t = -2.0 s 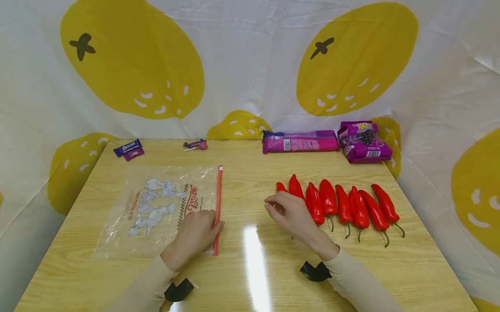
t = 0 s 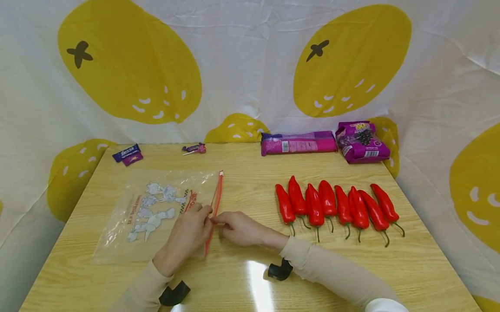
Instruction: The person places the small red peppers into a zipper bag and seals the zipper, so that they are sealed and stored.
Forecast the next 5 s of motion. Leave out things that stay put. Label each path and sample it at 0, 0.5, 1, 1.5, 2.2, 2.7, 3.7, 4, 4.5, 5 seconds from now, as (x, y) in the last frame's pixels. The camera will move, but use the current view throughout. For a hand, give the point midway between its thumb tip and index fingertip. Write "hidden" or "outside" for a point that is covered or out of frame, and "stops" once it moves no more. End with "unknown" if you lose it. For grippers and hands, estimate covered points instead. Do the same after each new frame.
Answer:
clear zipper bag with red seal: (159, 215) (161, 215) (165, 213) (168, 208) (165, 210) (164, 210) (165, 210) (165, 211) (165, 211) (159, 218)
small red pepper: (284, 204) (284, 204) (284, 204) (284, 204) (284, 204) (277, 198) (258, 201) (238, 202) (213, 210) (169, 221)
left hand: (207, 218) (206, 225) (198, 218) (194, 216) (198, 219) stops
right hand: (214, 227) (217, 225) (219, 229) (220, 229) (245, 215) (286, 210) (269, 207) (247, 206) (216, 215) (204, 218)

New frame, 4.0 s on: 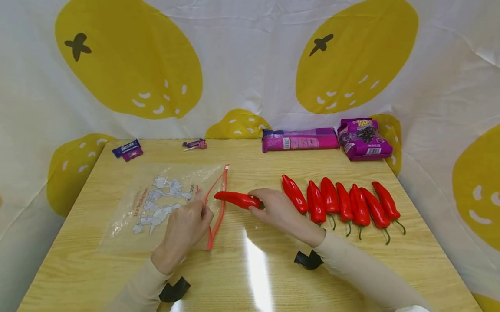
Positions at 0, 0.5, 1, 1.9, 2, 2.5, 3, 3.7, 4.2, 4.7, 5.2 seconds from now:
clear zipper bag with red seal: (166, 207) (165, 207) (159, 215) (158, 214) (157, 214) (155, 211) (156, 211) (158, 211) stops
small red pepper: (239, 200) (214, 207) (169, 218) (164, 218) stops
small red pepper: (295, 194) (295, 194) (295, 194) (295, 194) (295, 194) (287, 190) (286, 192) (262, 190) (233, 195) (220, 204) (210, 203)
right hand: (248, 203) (217, 211) (204, 214) (213, 213) (225, 206) (294, 191) (293, 202) (273, 196) (243, 198) (226, 202) (213, 207)

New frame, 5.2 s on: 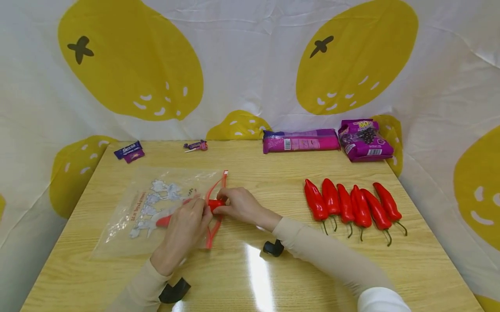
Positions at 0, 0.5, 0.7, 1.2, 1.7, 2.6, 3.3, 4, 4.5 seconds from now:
small red pepper: (211, 205) (195, 201) (188, 202) (177, 204) stops
small red pepper: (316, 200) (316, 200) (316, 200) (316, 200) (316, 200) (312, 197) (294, 195) (259, 195) (225, 196)
right hand: (214, 208) (214, 207) (212, 210) (207, 213) (233, 202) (314, 209) (300, 206) (269, 202) (232, 200)

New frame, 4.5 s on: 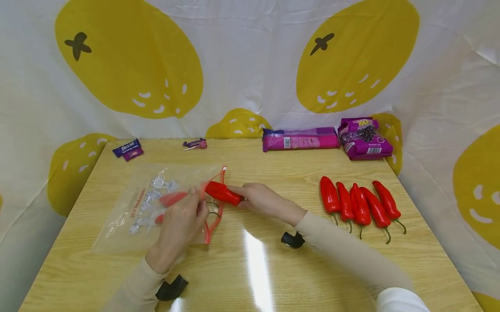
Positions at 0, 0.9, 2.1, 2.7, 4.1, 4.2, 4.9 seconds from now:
small red pepper: (223, 193) (198, 186) (184, 182) stops
small red pepper: (330, 195) (330, 195) (330, 195) (325, 192) (220, 213) (215, 217) (193, 226)
right hand: (231, 198) (212, 194) (242, 193) (328, 202) (228, 215) (221, 218) (208, 225)

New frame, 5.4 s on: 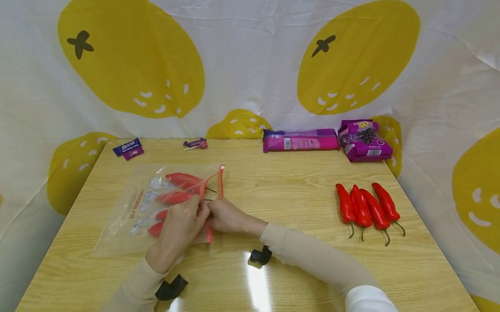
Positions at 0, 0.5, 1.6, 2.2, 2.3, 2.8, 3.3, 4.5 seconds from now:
small red pepper: (345, 204) (345, 204) (337, 204) (292, 189) (273, 192) (222, 205) (209, 204) (165, 206)
right hand: (206, 222) (223, 207) (347, 211) (298, 199) (280, 199) (225, 210) (212, 206) (194, 207)

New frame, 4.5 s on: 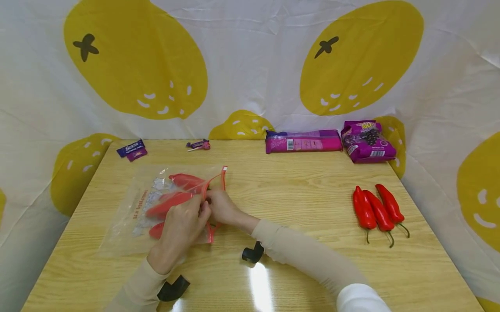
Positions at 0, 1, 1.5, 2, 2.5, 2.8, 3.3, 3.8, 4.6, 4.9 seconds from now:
small red pepper: (363, 208) (357, 207) (358, 204) (337, 196) (262, 199) (236, 204) (217, 210) (191, 213) (155, 219) (155, 219)
right hand: (197, 208) (361, 196) (364, 211) (343, 201) (273, 199) (250, 203) (223, 208) (205, 210) (231, 202) (307, 190)

